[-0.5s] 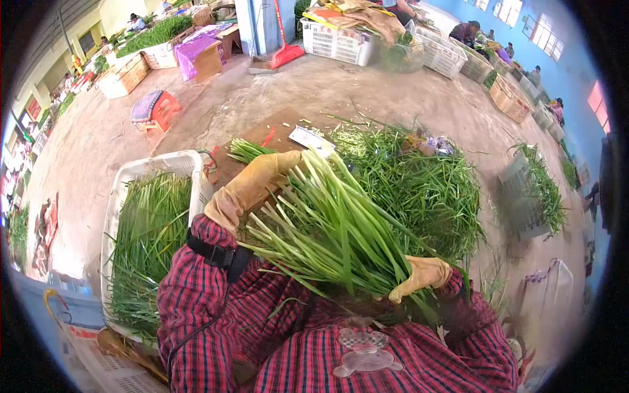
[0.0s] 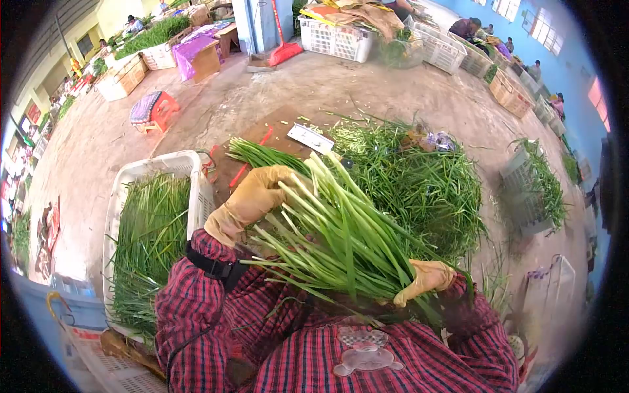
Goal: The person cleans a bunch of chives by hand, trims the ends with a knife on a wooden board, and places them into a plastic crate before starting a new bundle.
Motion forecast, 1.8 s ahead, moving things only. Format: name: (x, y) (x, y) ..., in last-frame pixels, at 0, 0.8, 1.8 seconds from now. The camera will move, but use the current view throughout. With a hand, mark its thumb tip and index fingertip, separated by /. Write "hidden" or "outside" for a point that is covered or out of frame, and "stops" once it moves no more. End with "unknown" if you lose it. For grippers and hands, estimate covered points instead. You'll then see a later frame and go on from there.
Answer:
bunch of green chives: (339, 238) (340, 239) (368, 237)
left hand: (298, 198)/(307, 193) (310, 184)/(315, 185) (273, 125)/(284, 116)
right hand: (395, 302)/(388, 290) (395, 303)/(381, 286) (408, 304)/(403, 297)

